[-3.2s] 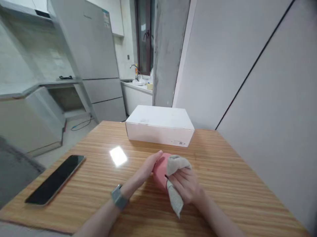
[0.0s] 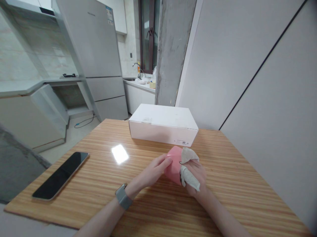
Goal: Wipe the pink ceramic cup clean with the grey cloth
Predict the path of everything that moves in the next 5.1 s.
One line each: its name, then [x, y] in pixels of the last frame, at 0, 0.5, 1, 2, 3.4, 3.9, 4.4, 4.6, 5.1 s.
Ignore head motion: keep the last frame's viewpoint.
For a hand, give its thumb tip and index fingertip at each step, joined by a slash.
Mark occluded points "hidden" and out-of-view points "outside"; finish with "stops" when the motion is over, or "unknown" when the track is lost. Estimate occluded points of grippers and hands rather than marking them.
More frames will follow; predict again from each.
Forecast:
pink ceramic cup: [174, 165] [165, 173] [181, 161] [178, 165] [169, 159] [161, 155] [172, 158] stops
grey cloth: [189, 170] [178, 181] [197, 163] [194, 169] [188, 150] [177, 160] [185, 158] stops
left hand: [173, 158]/[180, 159] [168, 153]/[174, 160] [182, 177]/[182, 154] [175, 163]/[175, 158] [157, 146]/[175, 150] [157, 146]/[159, 142] [172, 162]/[165, 142] [175, 167]/[166, 142] [171, 163]/[166, 144]
right hand: [184, 174]/[177, 171] [177, 186]/[169, 181] [193, 167]/[183, 167] [186, 172]/[179, 172] [183, 153]/[178, 160] [179, 156]/[171, 153] [184, 151]/[177, 150] stops

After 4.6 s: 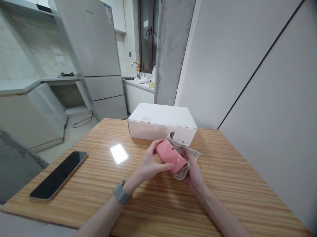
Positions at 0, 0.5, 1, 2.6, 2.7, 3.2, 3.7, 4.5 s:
pink ceramic cup: [171, 156] [170, 158] [169, 156] [201, 162] [209, 163] [213, 161] [210, 161] [210, 161]
grey cloth: [184, 155] [183, 157] [185, 150] [224, 208] [232, 210] [242, 216] stops
left hand: [175, 166]/[165, 141] [170, 162]/[166, 143] [176, 168]/[167, 143] [213, 180]/[197, 151] [220, 184]/[208, 153] [225, 179]/[211, 154] [224, 186]/[209, 145] [149, 187]/[147, 194]
right hand: [184, 149]/[176, 149] [183, 151]/[177, 149] [185, 149]/[179, 146] [230, 190]/[230, 169] [236, 193]/[237, 172] [247, 198]/[246, 176] [253, 189]/[247, 179] [183, 192]/[182, 201]

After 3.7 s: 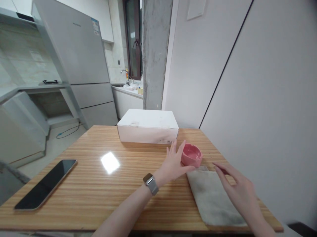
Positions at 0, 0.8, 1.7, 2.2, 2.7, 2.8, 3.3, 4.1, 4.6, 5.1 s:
left hand: [197, 171]/[186, 141] [139, 184]/[137, 190] [139, 183]/[137, 189] [138, 182]/[137, 189] [138, 182]/[137, 189] [138, 183]/[137, 189] [138, 182]/[137, 189] [138, 183]/[137, 190] [139, 184]/[138, 188] [195, 172]/[186, 141]
right hand: [217, 171]/[214, 165] [168, 183]/[168, 192] [167, 183]/[168, 192] [166, 183]/[167, 193] [166, 183]/[168, 193] [166, 183]/[168, 193] [166, 184]/[168, 193] [166, 184]/[168, 194] [167, 184]/[168, 194] [168, 184]/[167, 191]

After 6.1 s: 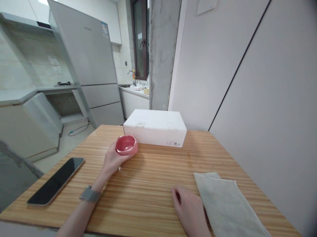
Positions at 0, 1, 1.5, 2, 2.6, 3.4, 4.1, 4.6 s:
grey cloth: [226, 205] [192, 200] [172, 196] [101, 189] [96, 186] stops

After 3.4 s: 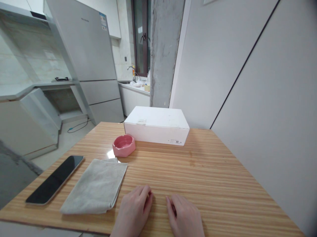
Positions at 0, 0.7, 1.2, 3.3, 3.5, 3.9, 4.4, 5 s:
pink ceramic cup: [124, 145] [124, 145] [124, 145] [158, 149] stops
grey cloth: [97, 186] [97, 186] [97, 186] [97, 186] [97, 186] [126, 191] [171, 200] [187, 142]
left hand: [149, 193]/[150, 199] [148, 194]/[150, 199] [148, 194]/[150, 199] [159, 158]/[147, 139] [129, 185]/[127, 162] unknown
right hand: [169, 199]/[170, 209] [169, 198]/[170, 209] [169, 198]/[170, 210] [172, 197]/[171, 209] [172, 199]/[170, 210] [168, 202]/[169, 213] [191, 192]/[168, 192] [181, 153]/[177, 150]

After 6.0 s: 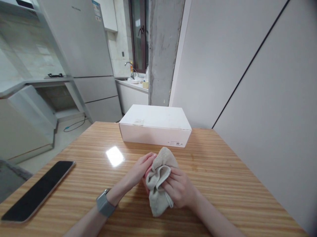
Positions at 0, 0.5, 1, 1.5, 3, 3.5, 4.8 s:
pink ceramic cup: [148, 176] [159, 167] [157, 170] [151, 182] [160, 169] [159, 168] [154, 179]
grey cloth: [160, 180] [172, 174] [170, 175] [165, 187] [172, 177] [172, 177] [167, 185]
left hand: [157, 154]/[160, 161] [154, 155]/[161, 158] [158, 157]/[168, 161] [152, 155]/[158, 163] [155, 158]/[163, 160] [157, 159]/[166, 160] [158, 160]/[164, 162]
right hand: [163, 189]/[155, 185] [167, 184]/[162, 180] [167, 184]/[163, 181] [163, 196]/[163, 195] [170, 185]/[165, 182] [169, 184]/[164, 179] [166, 191]/[164, 192]

